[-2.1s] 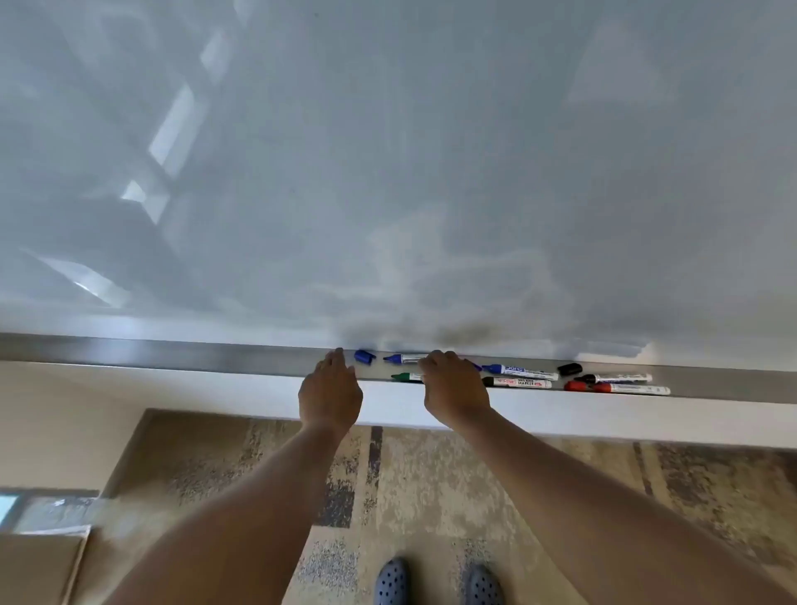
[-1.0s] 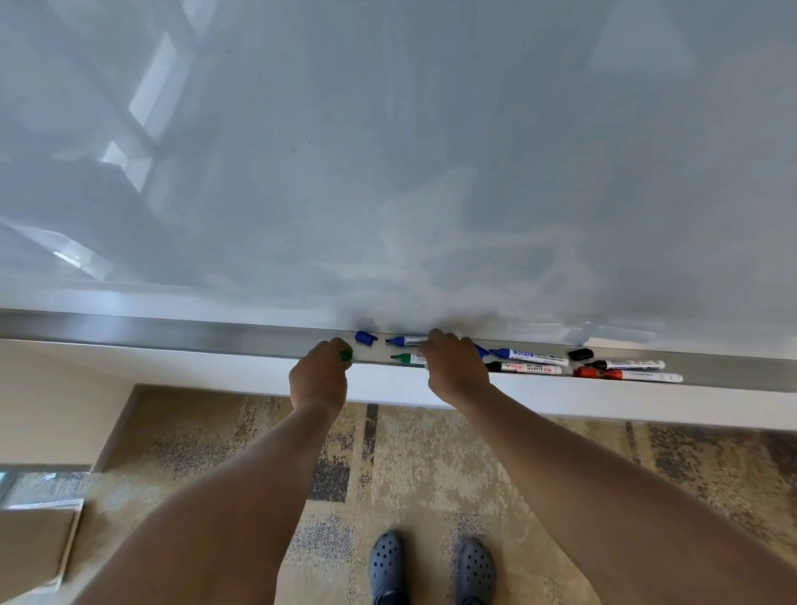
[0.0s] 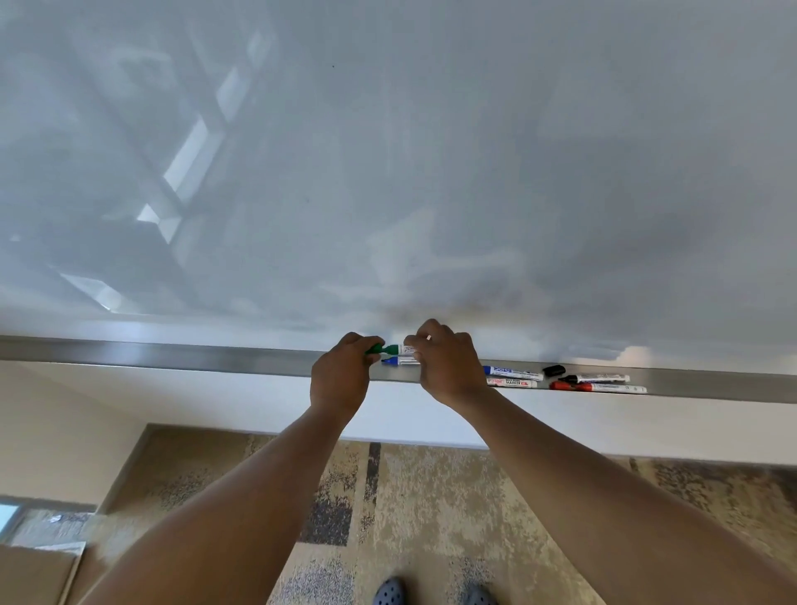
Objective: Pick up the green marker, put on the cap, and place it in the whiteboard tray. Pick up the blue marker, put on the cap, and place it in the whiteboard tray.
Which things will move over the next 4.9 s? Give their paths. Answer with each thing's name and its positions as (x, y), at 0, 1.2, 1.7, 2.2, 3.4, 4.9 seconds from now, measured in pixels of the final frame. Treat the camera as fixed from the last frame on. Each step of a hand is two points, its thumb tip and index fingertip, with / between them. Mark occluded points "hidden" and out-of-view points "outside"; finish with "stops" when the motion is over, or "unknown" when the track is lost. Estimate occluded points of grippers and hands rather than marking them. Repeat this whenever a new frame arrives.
green marker: (410, 351) (448, 273) (463, 235) (429, 290) (408, 374) (409, 377)
green marker cap: (375, 349) (415, 270) (430, 231) (394, 288) (383, 372) (381, 376)
left hand: (368, 349)/(380, 339) (404, 263)/(407, 262) (415, 218)/(419, 216) (383, 281)/(384, 278) (372, 363)/(371, 365) (365, 361)/(366, 359)
right hand: (424, 362)/(406, 343) (460, 274)/(453, 268) (478, 236)/(470, 234) (460, 296)/(446, 284) (443, 376)/(429, 374) (425, 361)/(415, 360)

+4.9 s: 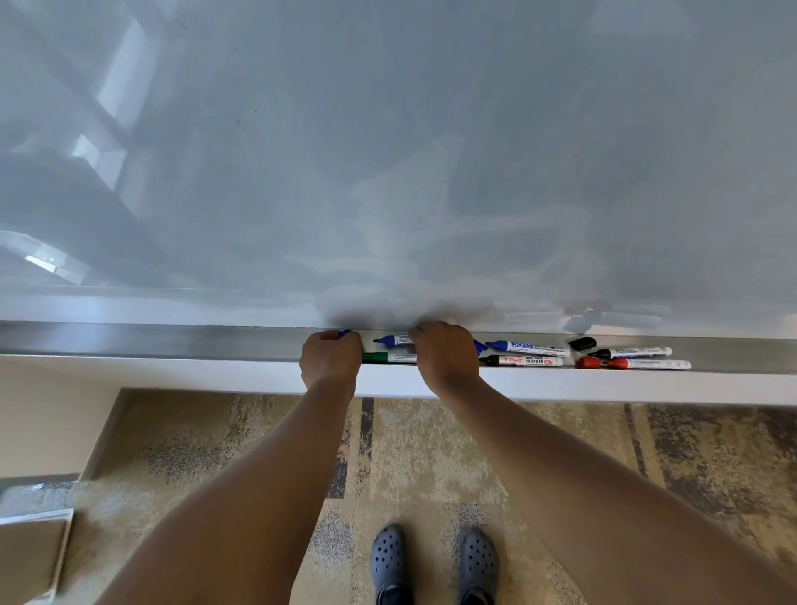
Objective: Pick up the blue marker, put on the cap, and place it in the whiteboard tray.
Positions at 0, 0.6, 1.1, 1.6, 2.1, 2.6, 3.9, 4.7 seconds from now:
blue marker: (406, 339) (420, 325) (468, 302) (593, 258) (660, 243) (680, 237) (430, 358) (413, 353)
blue marker cap: (344, 333) (367, 327) (392, 305) (431, 221) (477, 189) (491, 181) (380, 335) (377, 347)
left hand: (355, 341)/(356, 338) (362, 322)/(369, 337) (381, 300)/(391, 315) (415, 213)/(425, 235) (432, 145)/(464, 174) (446, 139)/(460, 163) (363, 331)/(367, 335) (357, 345)/(367, 339)
right hand: (430, 340)/(416, 338) (448, 343)/(429, 322) (499, 318)/(471, 286) (604, 271)/(574, 229) (638, 251)/(610, 199) (634, 222)/(614, 193) (478, 349)/(450, 335) (463, 361)/(447, 360)

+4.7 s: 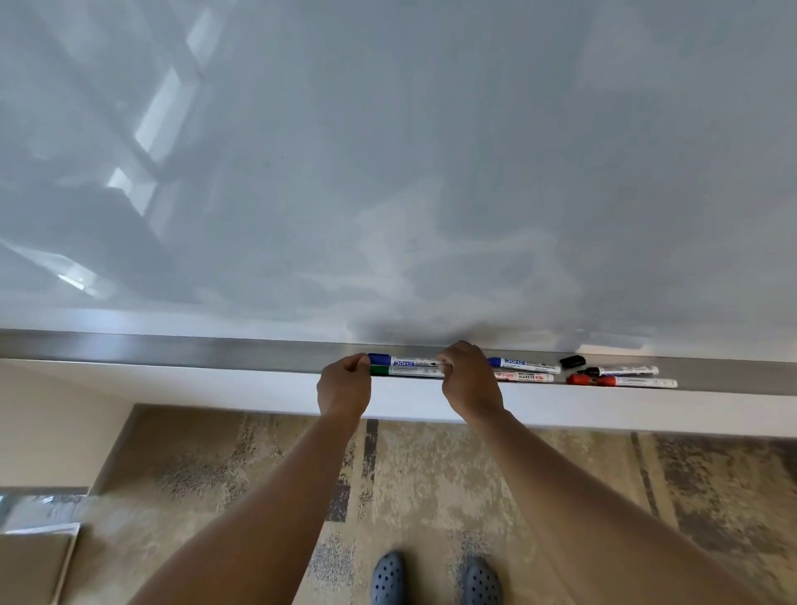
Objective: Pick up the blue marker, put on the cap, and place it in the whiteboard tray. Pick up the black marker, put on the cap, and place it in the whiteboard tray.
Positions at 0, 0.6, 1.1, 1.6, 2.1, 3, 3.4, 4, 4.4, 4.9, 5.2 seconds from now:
black marker with red lettering: (519, 377) (519, 377) (519, 377) (505, 375) (513, 376) (526, 354) (534, 323) (559, 295) (607, 245) (649, 209) (652, 206)
black marker cap: (450, 358) (450, 358) (450, 358) (450, 358) (460, 359) (460, 343) (458, 315) (477, 277) (521, 228) (540, 193) (541, 193)
left hand: (360, 357)/(369, 352) (359, 361)/(369, 357) (417, 359)/(422, 354) (451, 365)/(455, 349) (455, 368)/(461, 359) (463, 348)/(472, 342) (464, 322)/(475, 312) (487, 292)/(498, 273) (524, 229)/(524, 217) (545, 181)/(550, 176) (546, 187)/(549, 176)
right hand: (458, 374)/(444, 372) (457, 377)/(446, 375) (502, 369)/(495, 360) (513, 380)/(504, 362) (525, 382)/(510, 362) (536, 364)/(520, 351) (541, 329)/(526, 319) (566, 300)/(544, 279) (607, 252)/(586, 228) (637, 213)/(626, 202) (637, 211)/(630, 198)

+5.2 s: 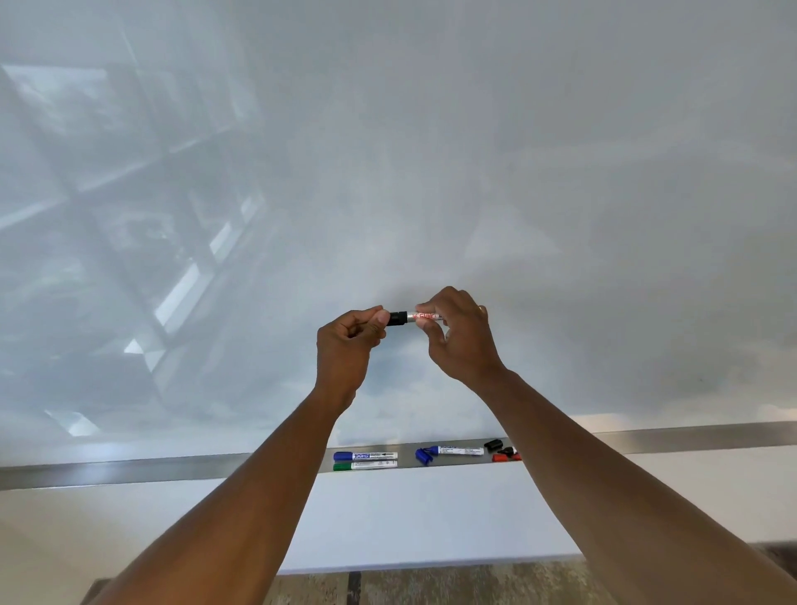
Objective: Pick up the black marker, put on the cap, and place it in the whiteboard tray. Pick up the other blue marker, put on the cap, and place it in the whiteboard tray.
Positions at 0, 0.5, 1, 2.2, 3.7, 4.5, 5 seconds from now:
black marker with red lettering: (422, 317) (428, 318) (427, 363) (427, 449) (436, 461) stops
black marker cap: (397, 318) (405, 319) (405, 363) (406, 445) hidden hidden hidden
blue marker: (455, 450) (455, 450) (455, 450) (455, 450) (455, 450) (454, 446) (454, 428)
blue marker cap: (423, 457) (423, 457) (423, 457) (423, 457) (423, 457) (420, 451) (408, 429)
left hand: (382, 314)/(383, 310) (390, 315)/(391, 310) (395, 364)/(392, 357) (393, 451)/(392, 429) (408, 449)/(417, 435) (426, 442)/(415, 452) (411, 430)/(411, 442)
right hand: (425, 320)/(421, 315) (430, 319)/(425, 316) (436, 364)/(424, 358) (441, 449)/(427, 444) (467, 454)/(453, 442) (469, 445)/(464, 440) (471, 444)/(461, 422)

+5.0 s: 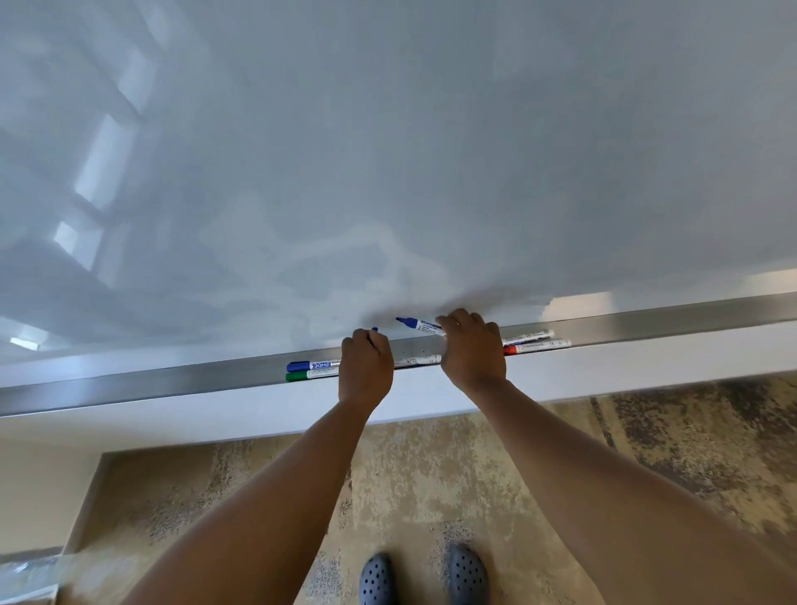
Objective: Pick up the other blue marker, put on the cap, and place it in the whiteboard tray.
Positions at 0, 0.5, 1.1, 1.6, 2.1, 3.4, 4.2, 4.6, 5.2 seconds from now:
blue marker: (431, 327) (421, 298) (377, 227) (356, 195) (345, 179) (378, 298) (390, 338) (397, 349) (401, 354)
blue marker cap: (374, 331) (343, 318) (290, 234) (288, 194) (292, 182) (345, 303) (364, 341) (374, 352) (379, 356)
left hand: (375, 336)/(377, 348) (357, 321)/(354, 312) (288, 248)/(291, 224) (261, 203)/(280, 177) (248, 170)/(266, 157) (332, 315)/(339, 299) (355, 345)/(359, 337) (363, 355)/(369, 343) (351, 367)/(356, 346)
right hand: (452, 348)/(439, 322) (448, 322)/(429, 297) (427, 246)/(391, 218) (409, 215)/(366, 182) (404, 199)/(363, 166) (397, 300)/(383, 288) (415, 336)/(394, 328) (424, 347)/(401, 337) (427, 361)/(405, 343)

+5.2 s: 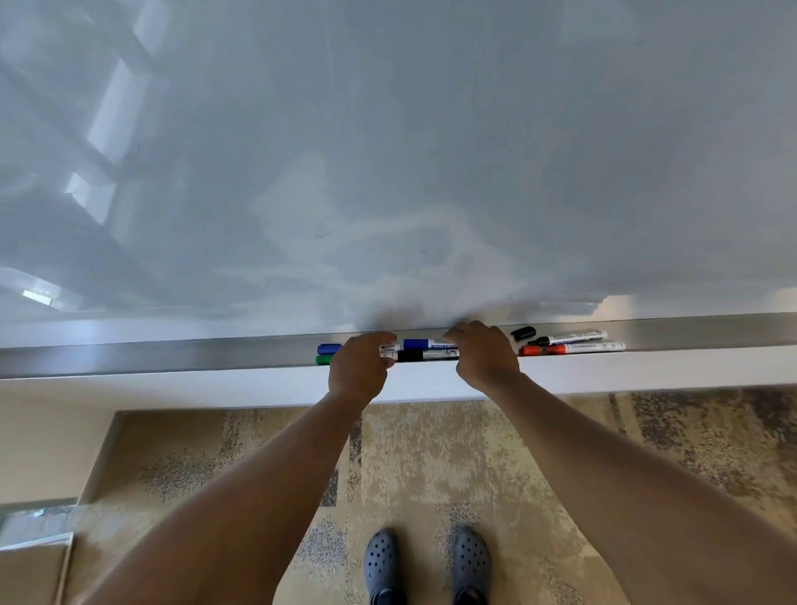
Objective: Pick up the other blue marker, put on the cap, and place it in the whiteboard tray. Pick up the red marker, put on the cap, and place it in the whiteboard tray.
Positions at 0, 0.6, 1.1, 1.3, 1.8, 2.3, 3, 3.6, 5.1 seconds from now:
red marker: (585, 348) (585, 348) (585, 348) (585, 348) (574, 349) (577, 352) (568, 337) (554, 315) (616, 95)
red marker cap: (530, 351) (530, 351) (530, 351) (530, 351) (533, 352) (534, 349) (508, 329) (469, 297) (440, 85)
left hand: (386, 355)/(392, 332) (396, 353)/(397, 331) (474, 342)/(481, 324) (506, 347)/(513, 332) (532, 350)/(540, 348) (532, 352)/(542, 341) (522, 334)/(518, 324) (471, 295)/(476, 301) (390, 39)/(449, 76)
right hand: (468, 355)/(444, 333) (463, 359)/(443, 332) (524, 354)/(511, 339) (548, 360)/(535, 335) (580, 359)/(568, 340) (586, 346)/(576, 338) (566, 353)/(553, 324) (551, 315)/(528, 291) (565, 106)/(524, 56)

